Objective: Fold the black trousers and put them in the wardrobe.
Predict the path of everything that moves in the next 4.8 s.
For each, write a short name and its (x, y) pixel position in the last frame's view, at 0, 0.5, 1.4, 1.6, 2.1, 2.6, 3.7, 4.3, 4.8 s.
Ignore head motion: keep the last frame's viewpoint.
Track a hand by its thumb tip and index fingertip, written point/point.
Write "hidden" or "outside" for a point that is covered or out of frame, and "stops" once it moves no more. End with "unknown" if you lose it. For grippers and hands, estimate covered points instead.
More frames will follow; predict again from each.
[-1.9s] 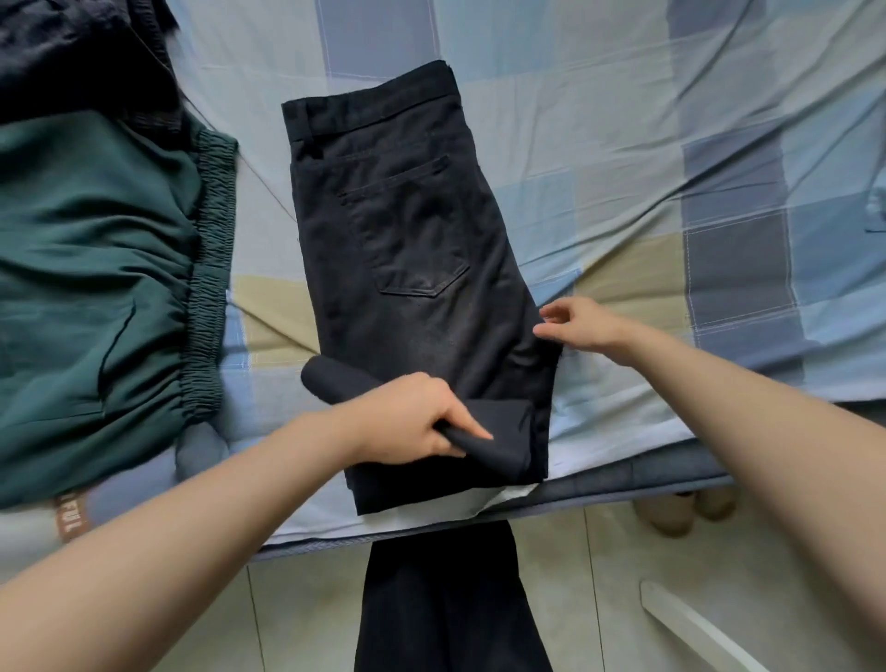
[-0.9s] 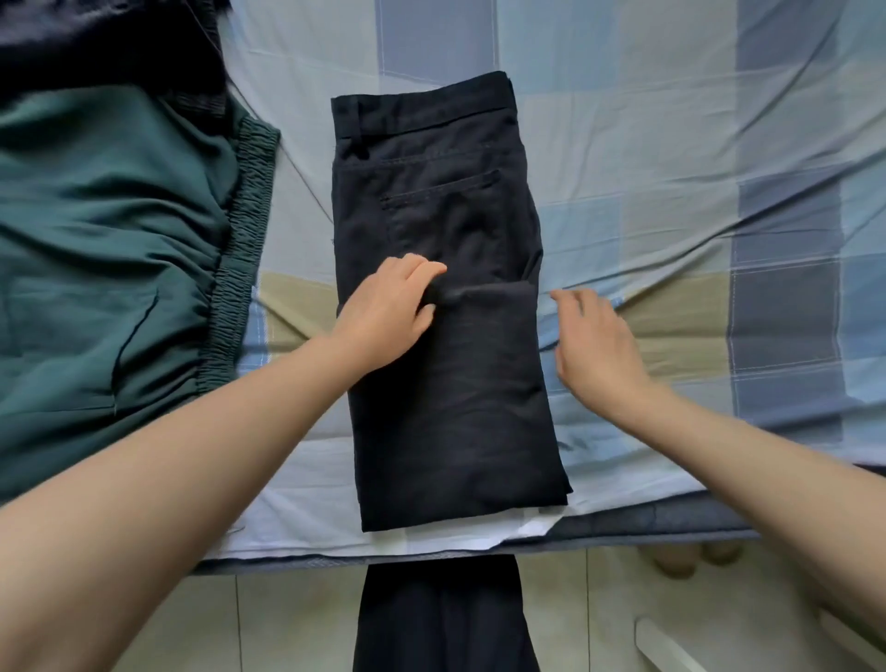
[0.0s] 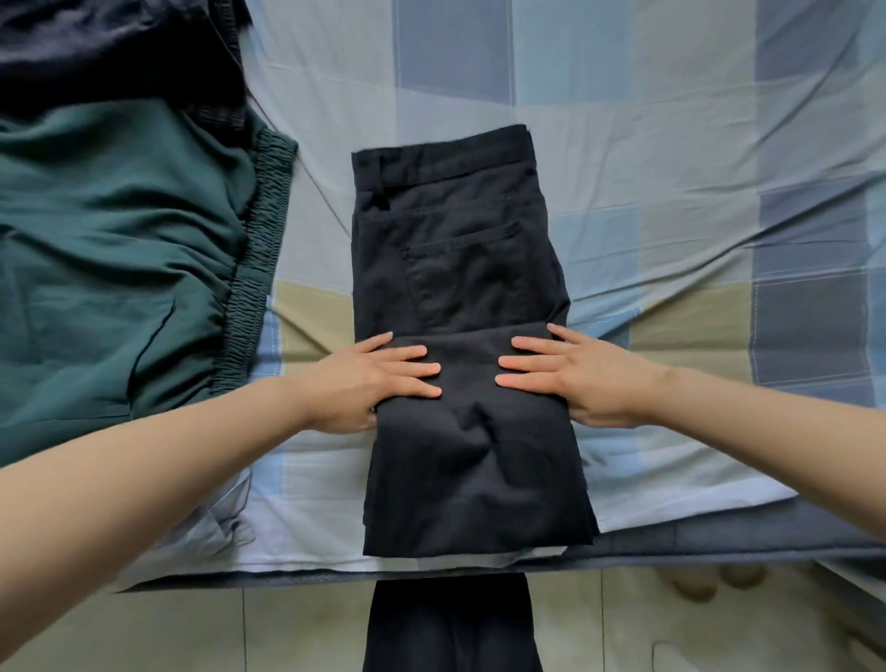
black trousers: (468, 344) (452, 321) (459, 357) (463, 396) outside hidden hidden hidden outside
left hand: (393, 411)/(440, 389) (390, 413)/(389, 398) (387, 365)/(362, 370) (390, 394)/(364, 394) outside/(337, 637) unknown
right hand: (554, 396)/(498, 378) (529, 372)/(517, 359) (551, 355)/(562, 361) (571, 376)/(571, 389) outside unknown

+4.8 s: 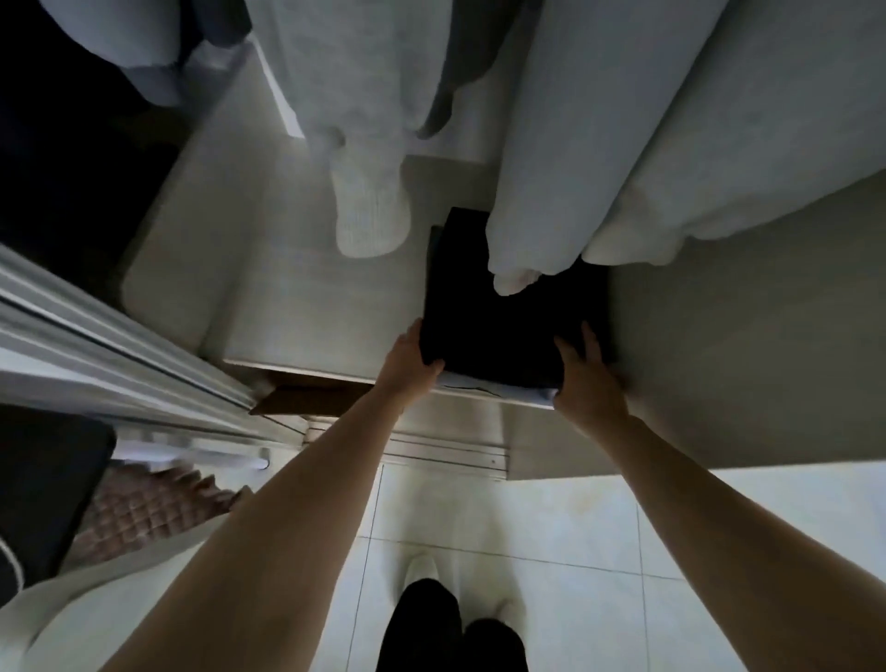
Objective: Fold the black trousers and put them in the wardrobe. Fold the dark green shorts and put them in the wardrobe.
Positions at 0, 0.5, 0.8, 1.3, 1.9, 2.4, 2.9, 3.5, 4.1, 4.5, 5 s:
black trousers: (509, 312) (518, 312) (514, 320) (532, 314) (532, 314) hidden hidden hidden hidden hidden hidden
left hand: (440, 365)/(421, 323) (423, 343)/(429, 306) (423, 388)/(430, 336) (411, 432)/(420, 389) outside outside unknown
right hand: (548, 395)/(555, 338) (574, 393)/(557, 333) (573, 420)/(550, 349) (554, 423)/(552, 371) outside outside unknown

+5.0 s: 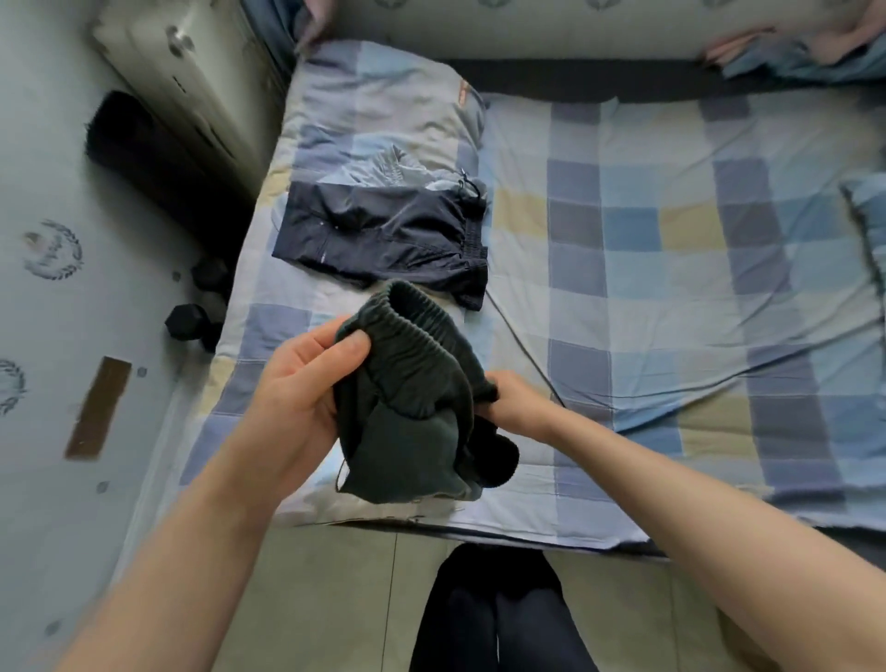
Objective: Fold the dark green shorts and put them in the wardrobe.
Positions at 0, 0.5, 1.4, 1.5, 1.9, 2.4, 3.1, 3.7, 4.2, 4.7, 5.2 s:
dark green shorts: (413, 402) (420, 650) outside outside outside outside (688, 398) (662, 366) (637, 377) (645, 371) (638, 374)
left hand: (379, 337)/(403, 327) (272, 361)/(368, 343) (565, 300)/(630, 288) (614, 285)/(651, 270) (723, 383)/(722, 367) (707, 389)/(688, 389) (559, 332)/(551, 333) (623, 342)/(621, 317) (638, 427)/(639, 398) (743, 416)/(735, 429) (710, 452)/(717, 450)
right hand: (470, 407)/(467, 412) (678, 482)/(619, 468) outside outside outside outside (726, 338)/(721, 343) (720, 325)/(732, 323) (745, 451)/(742, 443) (740, 464)/(729, 445) (698, 324)/(701, 331)

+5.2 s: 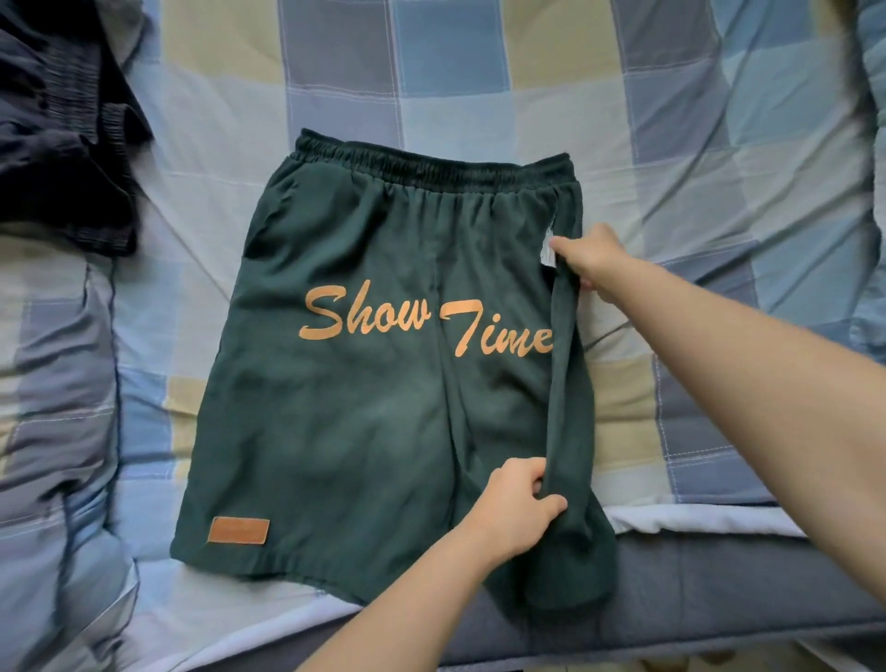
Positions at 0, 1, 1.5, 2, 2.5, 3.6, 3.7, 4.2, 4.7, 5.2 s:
dark green shorts: (408, 374) (314, 386) (322, 374) (349, 383) (376, 386) (372, 405) (370, 408) (357, 397) (350, 387) (353, 389)
left hand: (560, 500)/(574, 493) (177, 502)/(164, 525) (198, 495)/(185, 502) (231, 537)/(245, 516) (284, 567)/(276, 545) (488, 571)/(471, 514) (502, 569)/(471, 509) (428, 557)/(424, 560) (394, 535)/(387, 543) (289, 554)/(301, 547)
right hand: (552, 237)/(563, 246) (242, 136)/(263, 149) (426, 341)/(435, 341) (451, 415)/(454, 414) (473, 504)/(470, 471) (507, 465)/(528, 470) (486, 474)/(511, 480) (424, 433)/(433, 457) (402, 441)/(414, 436) (470, 496)/(429, 488)

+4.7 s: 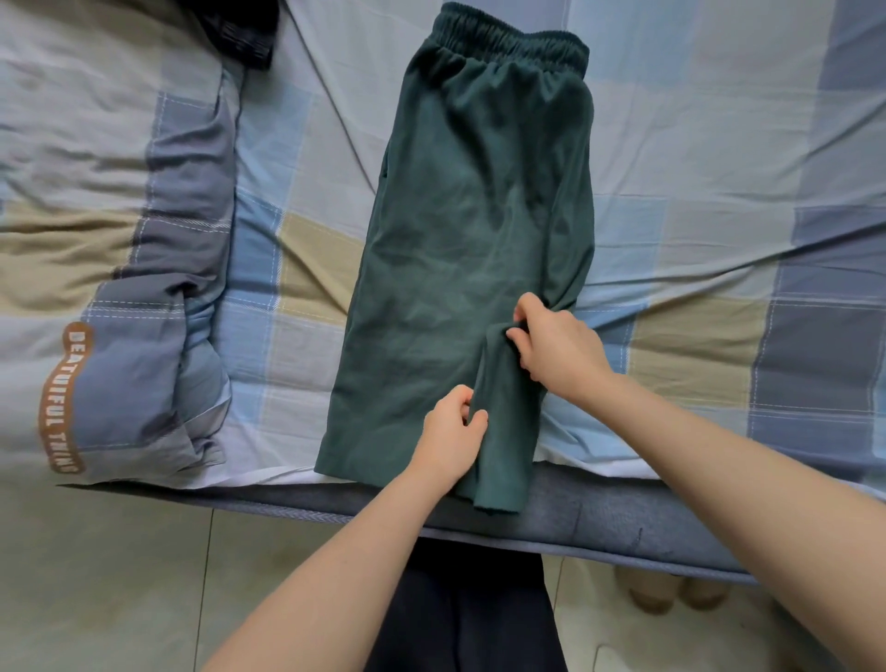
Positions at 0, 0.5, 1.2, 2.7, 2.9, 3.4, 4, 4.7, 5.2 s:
dark green shorts: (464, 263) (465, 266) (474, 279) (487, 314) (486, 318) (487, 365) (476, 363) (484, 373) (531, 435)
left hand: (479, 412)/(471, 417) (384, 401)/(391, 401) (351, 391)/(410, 383) (352, 391)/(376, 362) (356, 379)/(434, 394) (385, 422)/(436, 420) (396, 362)/(392, 349) (410, 356)/(385, 347) (388, 405)/(342, 362)
right hand: (511, 324)/(523, 323) (560, 394)/(518, 379) (552, 391)/(533, 391) (635, 371)/(592, 346) (607, 375)/(535, 382) (594, 412)/(542, 413) (561, 354)/(574, 358) (561, 353)/(606, 327) (677, 418)/(742, 364)

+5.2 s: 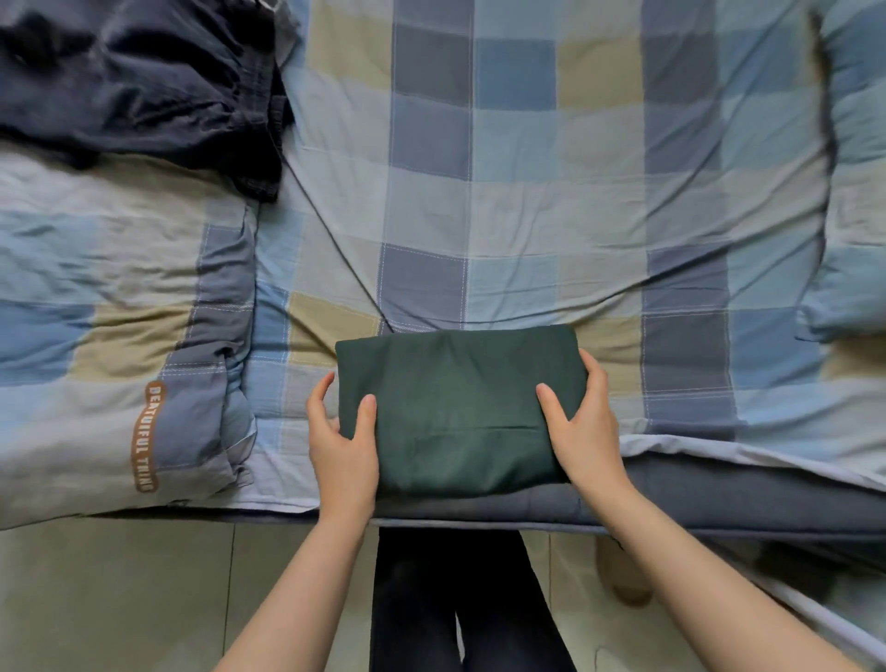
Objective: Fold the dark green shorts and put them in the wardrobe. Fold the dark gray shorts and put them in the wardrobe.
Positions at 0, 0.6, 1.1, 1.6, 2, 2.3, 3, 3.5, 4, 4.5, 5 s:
dark green shorts: (461, 410) (717, 579) hidden hidden hidden hidden outside outside outside stops
left hand: (367, 396)/(337, 372) (486, 467)/(462, 327) unknown
right hand: (542, 385)/(578, 349) outside unknown

